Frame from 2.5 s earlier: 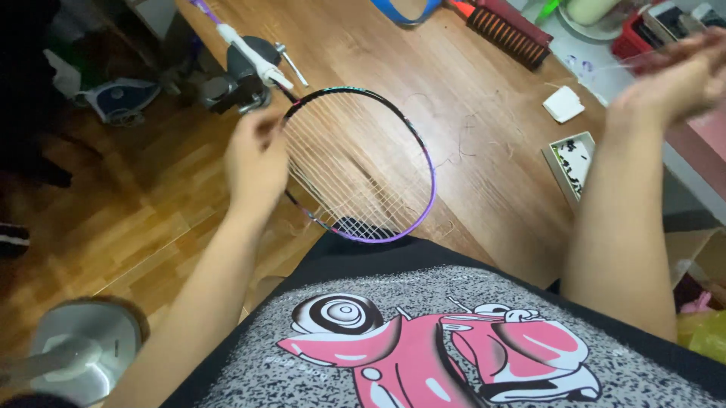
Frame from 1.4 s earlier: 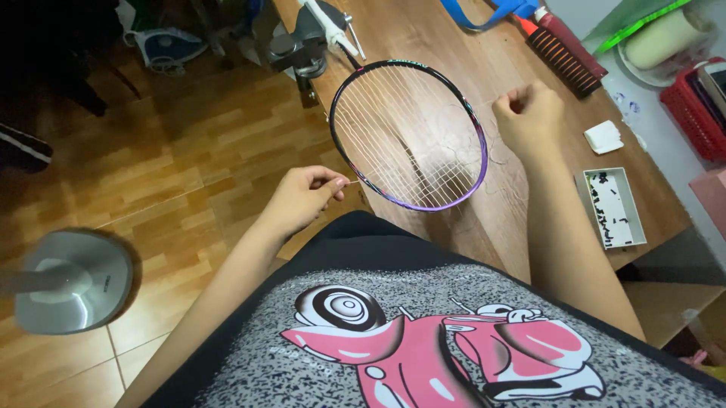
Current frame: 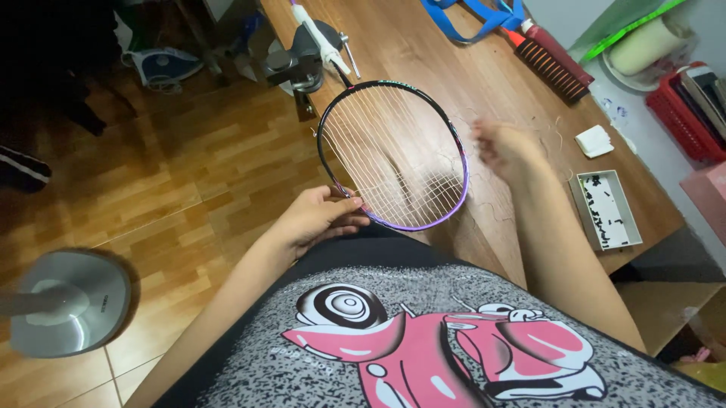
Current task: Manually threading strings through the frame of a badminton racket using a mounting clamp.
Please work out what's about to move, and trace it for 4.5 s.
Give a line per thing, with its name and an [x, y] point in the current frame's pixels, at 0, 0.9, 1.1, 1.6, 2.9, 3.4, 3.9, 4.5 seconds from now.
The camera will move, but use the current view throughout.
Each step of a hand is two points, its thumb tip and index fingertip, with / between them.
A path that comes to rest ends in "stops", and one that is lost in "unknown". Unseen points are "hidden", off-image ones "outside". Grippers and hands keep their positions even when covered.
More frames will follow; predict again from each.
thin white racket string: [499, 153] [512, 156] [514, 156] [513, 155] [508, 156] [502, 159] [492, 156] [307, 198]
left hand: [356, 198]/[357, 198] [355, 202]/[359, 204] [349, 197]/[353, 200] [338, 194]/[344, 194] [334, 216]/[344, 208] [282, 230]/[302, 209] [277, 249]/[296, 234] [254, 213]/[250, 199]
right hand: [484, 118]/[478, 123] [458, 151]/[437, 164] [459, 147]/[443, 158] [411, 165]/[402, 152] [361, 199]/[347, 194] [323, 222]/[326, 221] [326, 215]/[325, 210] [277, 267]/[263, 269]

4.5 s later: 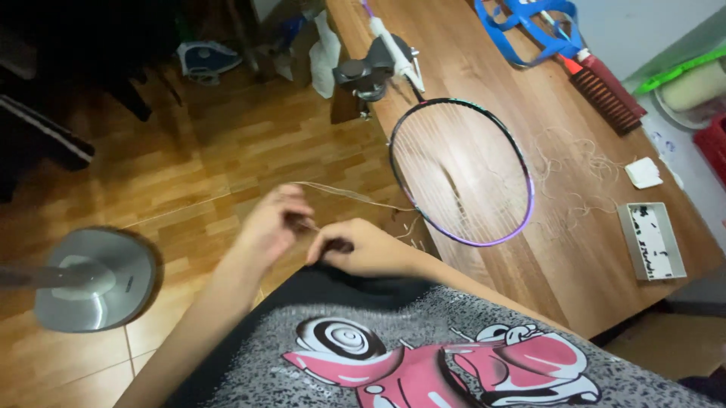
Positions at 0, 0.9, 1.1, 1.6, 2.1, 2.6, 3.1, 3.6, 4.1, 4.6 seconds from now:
thin white racket string: [357, 197] [370, 189] [314, 197] [388, 204] [361, 230] [303, 209] [322, 187] [404, 215] [295, 196] [418, 213]
left hand: [301, 206]/[298, 192] [317, 193]/[322, 183] [188, 191]/[191, 193] [338, 199]/[358, 197] [340, 202]/[355, 191] [228, 192]/[235, 196] [250, 191]/[257, 181] [382, 222]/[391, 224] [181, 194]/[189, 197] [421, 217]/[411, 208]
right hand: [327, 260]/[314, 260] [320, 258]/[319, 258] [405, 191]/[383, 189] [315, 257]/[308, 239] [324, 266]/[320, 273] [365, 208]/[355, 217] [352, 220]/[344, 222] [334, 257]/[335, 257] [385, 196]/[370, 207] [408, 219]/[407, 213]

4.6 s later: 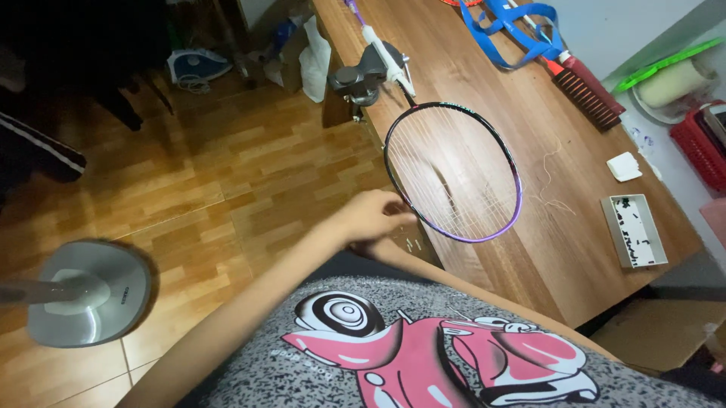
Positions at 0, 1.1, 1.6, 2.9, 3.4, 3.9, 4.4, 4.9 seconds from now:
thin white racket string: [408, 215] [406, 219] [284, 226] [447, 212] [451, 211] [457, 209] [451, 214] [501, 193]
left hand: [411, 219]/[401, 210] [392, 215]/[396, 226] [223, 222]/[216, 218] [387, 227]/[390, 222] [391, 221]/[392, 238] [394, 222]/[394, 237] [388, 227]/[384, 237] [393, 223]/[394, 229]
right hand: [400, 221]/[398, 215] [336, 283]/[336, 281] [366, 210]/[359, 216] [495, 180]/[505, 176] [504, 173]/[510, 176] [502, 173]/[493, 178] [504, 182]/[492, 187] [532, 177]/[528, 180]

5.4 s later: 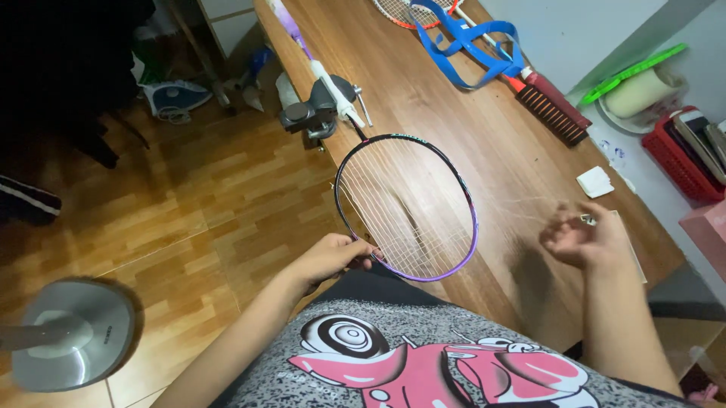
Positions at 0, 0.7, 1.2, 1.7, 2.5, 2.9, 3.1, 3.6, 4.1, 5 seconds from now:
thin white racket string: [522, 207] [495, 195] [482, 209] [469, 204] [462, 201] [520, 190] [566, 209] [467, 201] [476, 204] [488, 210]
left hand: [370, 246]/[379, 257] [368, 245]/[378, 250] [370, 243]/[380, 252] [368, 243]/[377, 252] [359, 243]/[372, 253] [359, 244]/[373, 254] [358, 243]/[372, 254] [363, 248]/[376, 259] [369, 249]/[374, 263] [383, 253]/[386, 270]
right hand: [586, 203]/[573, 207] [519, 196]/[519, 188] [516, 181]/[513, 172] [475, 202]/[472, 203] [472, 200]/[465, 191] [580, 195]/[577, 199] [672, 208]/[675, 211] [474, 196]/[467, 189] [486, 198]/[484, 202] [495, 197]/[482, 199]

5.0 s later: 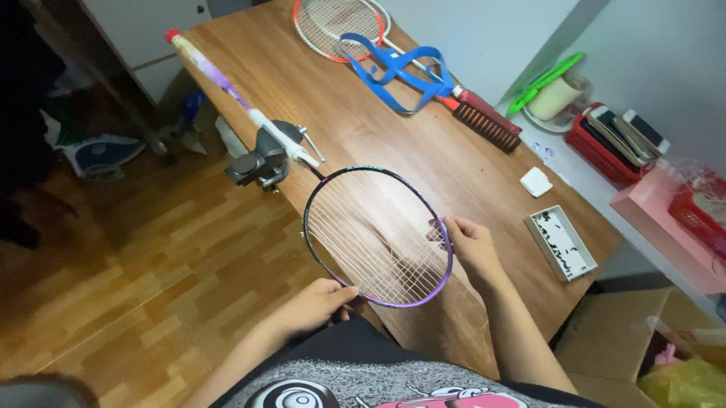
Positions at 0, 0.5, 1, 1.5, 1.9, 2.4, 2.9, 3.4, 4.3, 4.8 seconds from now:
thin white racket string: [448, 232] [460, 262] [450, 252] [487, 195] [489, 253] [477, 233] [488, 258] [458, 269] [460, 253] [442, 234]
left hand: [353, 290]/[359, 306] [357, 292]/[359, 306] [353, 288]/[359, 301] [349, 288]/[354, 303] [350, 290]/[344, 310] [348, 289]/[348, 308] [346, 290]/[340, 312] [348, 286]/[338, 308] [342, 284]/[339, 308] [338, 286]/[344, 302]
right hand: [453, 219]/[441, 221] [447, 210]/[444, 216] [432, 205]/[431, 219] [568, 161]/[559, 162] [477, 201]/[465, 208] [492, 165]/[485, 168] [527, 179]/[517, 190] [431, 199]/[428, 207] [446, 201]/[435, 220] [429, 193]/[426, 199]

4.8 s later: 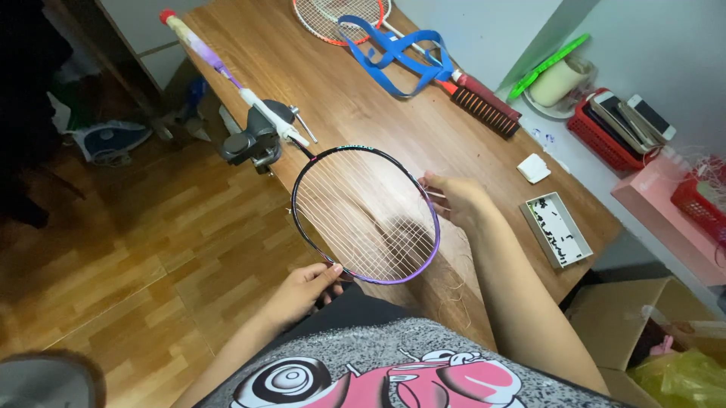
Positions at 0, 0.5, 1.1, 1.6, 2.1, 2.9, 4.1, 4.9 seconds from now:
thin white racket string: [440, 215] [454, 177] [449, 184] [448, 209] [434, 206] [473, 236] [484, 225] [442, 219]
left hand: [335, 268]/[342, 284] [335, 265]/[344, 280] [342, 257]/[343, 277] [342, 260]/[343, 272] [338, 264]/[346, 262] [337, 262]/[336, 277] [338, 257]/[341, 274] [326, 259]/[331, 273]
right hand: [427, 175]/[424, 181] [456, 166]/[452, 167] [458, 162]/[451, 165] [446, 183]/[454, 185] [431, 194]/[429, 197] [570, 136]/[579, 142] [609, 121]/[619, 118] [427, 201]/[424, 209]

